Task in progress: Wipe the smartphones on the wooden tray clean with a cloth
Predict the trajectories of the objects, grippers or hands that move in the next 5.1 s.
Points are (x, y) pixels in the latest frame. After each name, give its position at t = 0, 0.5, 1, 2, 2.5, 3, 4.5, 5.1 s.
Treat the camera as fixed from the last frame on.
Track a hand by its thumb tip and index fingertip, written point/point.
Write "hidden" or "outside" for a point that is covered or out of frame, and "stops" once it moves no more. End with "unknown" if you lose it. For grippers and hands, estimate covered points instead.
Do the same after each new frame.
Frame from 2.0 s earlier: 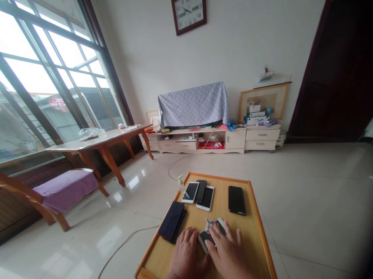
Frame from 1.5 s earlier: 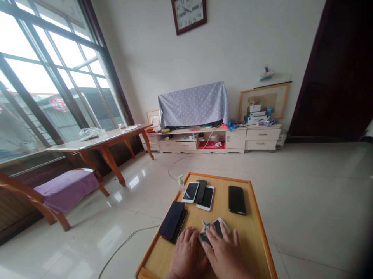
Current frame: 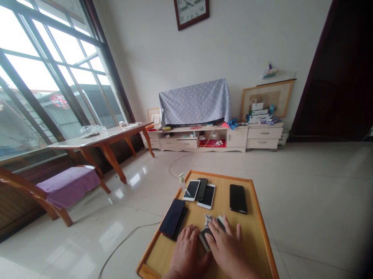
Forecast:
small white cloth: (208, 222) (211, 221) (213, 221) (214, 231) (206, 234) (205, 234) hidden hidden
right hand: (207, 235)/(207, 224) (208, 235)/(209, 223) (209, 233)/(210, 223) (220, 228)/(217, 230) (206, 246)/(203, 234) (199, 249)/(199, 236) (202, 251)/(201, 235) (204, 259)/(200, 243)

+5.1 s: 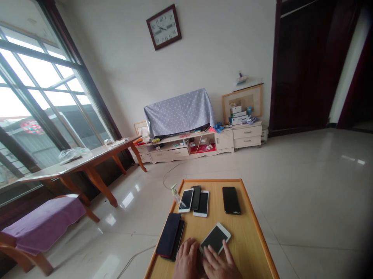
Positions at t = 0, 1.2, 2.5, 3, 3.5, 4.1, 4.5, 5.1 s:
small white cloth: hidden (217, 243) (218, 247) (216, 249) (220, 248) (220, 253) (229, 237) (221, 247)
left hand: (201, 265)/(199, 246) (206, 262)/(200, 242) (207, 265)/(200, 243) (205, 264)/(200, 243) (207, 263)/(201, 244) stops
right hand: (203, 276)/(199, 258) (216, 256)/(212, 244) (216, 267)/(210, 255) (214, 268)/(209, 256) (220, 263)/(215, 250) (219, 272)/(214, 260) (227, 251)/(223, 242) (221, 260)/(215, 249)

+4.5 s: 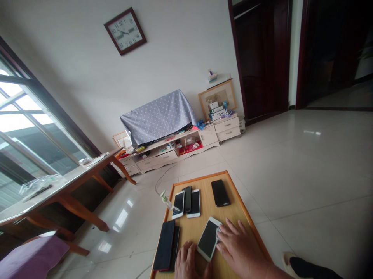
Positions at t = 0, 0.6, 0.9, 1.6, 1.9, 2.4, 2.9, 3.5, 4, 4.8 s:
white smartphone: (209, 238) (208, 238) (207, 235) (205, 236) (207, 236) (206, 235) (205, 236) (204, 237) (204, 238) (204, 245)
small white cloth: (219, 232) (213, 244) (215, 236) (204, 244) (205, 247) (211, 228) (210, 231) (207, 236) (209, 232) (209, 229)
right hand: (218, 247)/(214, 239) (213, 258)/(208, 248) (215, 250)/(211, 241) (208, 261)/(200, 249) (208, 262)/(201, 255) (214, 237)/(211, 230) (213, 232)/(212, 237) (212, 235)/(210, 238) (213, 230)/(211, 230) (214, 227)/(212, 232)

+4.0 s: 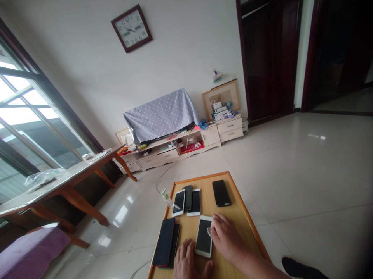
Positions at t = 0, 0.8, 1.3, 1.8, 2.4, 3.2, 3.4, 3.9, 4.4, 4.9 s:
white smartphone: (204, 236) (204, 244) (203, 244) (203, 244) (203, 243) stops
small white cloth: (210, 231) (210, 227) (206, 236) (205, 232) (208, 229) (202, 245) (203, 248) (202, 248) (200, 251) (200, 247)
left hand: (208, 262)/(195, 243) (208, 266)/(194, 243) (210, 262)/(194, 244) (207, 264)/(194, 245) (205, 263)/(195, 244) (200, 262)/(194, 243) stops
right hand: (214, 229)/(211, 229) (215, 226)/(213, 231) (211, 243)/(208, 244) (211, 236)/(208, 239) (214, 236)/(209, 237) (206, 271)/(199, 257) (206, 271)/(198, 259) (203, 276)/(198, 260) (203, 270)/(196, 264) (201, 269)/(194, 256)

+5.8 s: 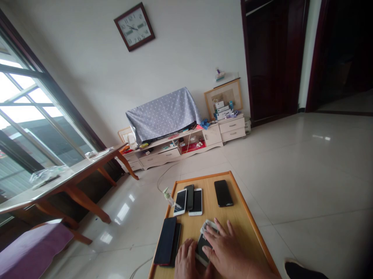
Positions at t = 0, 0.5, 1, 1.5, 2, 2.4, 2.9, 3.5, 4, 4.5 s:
right hand: (204, 251)/(200, 235) (201, 253)/(197, 235) (205, 245)/(201, 232) (205, 246)/(202, 230) (202, 250)/(198, 235) (204, 247)/(199, 233) (208, 250)/(202, 235) (211, 251)/(206, 234) (212, 250)/(208, 233) (212, 246)/(207, 233)

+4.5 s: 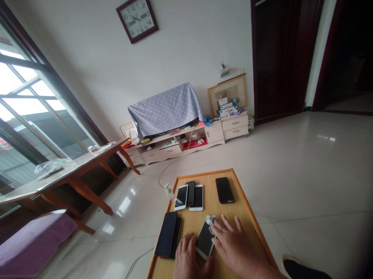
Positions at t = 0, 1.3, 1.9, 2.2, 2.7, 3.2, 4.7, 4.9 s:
white smartphone: (206, 237) (207, 235) (198, 231) (202, 231) (206, 233) (206, 236) (204, 236) (202, 238)
small white cloth: (210, 221) (214, 221) (219, 215) (219, 216) (217, 222) (215, 223) (198, 238) (203, 224)
left hand: (206, 258)/(197, 237) (201, 252)/(201, 241) (189, 236)/(192, 244) (190, 227)/(193, 233) (206, 248)/(197, 232) (206, 257)/(199, 237) (200, 260)/(196, 240) (201, 259)/(196, 240)
right hand: (213, 241)/(208, 228) (217, 219)/(214, 221) (220, 211)/(218, 212) (221, 212)/(221, 214) (218, 218)/(219, 221) (218, 223)/(214, 223) (202, 253)/(196, 236) (203, 244)/(199, 228)

